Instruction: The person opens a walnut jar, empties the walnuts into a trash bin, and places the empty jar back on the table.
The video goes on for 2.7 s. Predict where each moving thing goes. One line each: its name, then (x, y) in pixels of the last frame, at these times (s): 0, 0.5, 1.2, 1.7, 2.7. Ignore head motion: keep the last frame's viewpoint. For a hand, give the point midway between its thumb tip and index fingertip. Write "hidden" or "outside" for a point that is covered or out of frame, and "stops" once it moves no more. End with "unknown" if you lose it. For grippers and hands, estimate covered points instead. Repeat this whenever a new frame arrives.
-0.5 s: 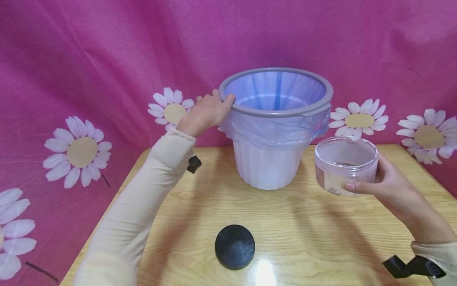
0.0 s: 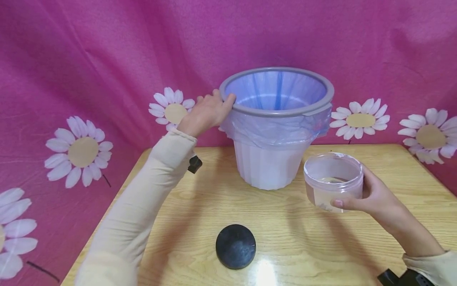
clear plastic jar: (333, 182) (322, 195) (311, 213) (303, 223) hidden
right hand: (334, 178) (323, 191) (313, 207) (306, 218) unknown

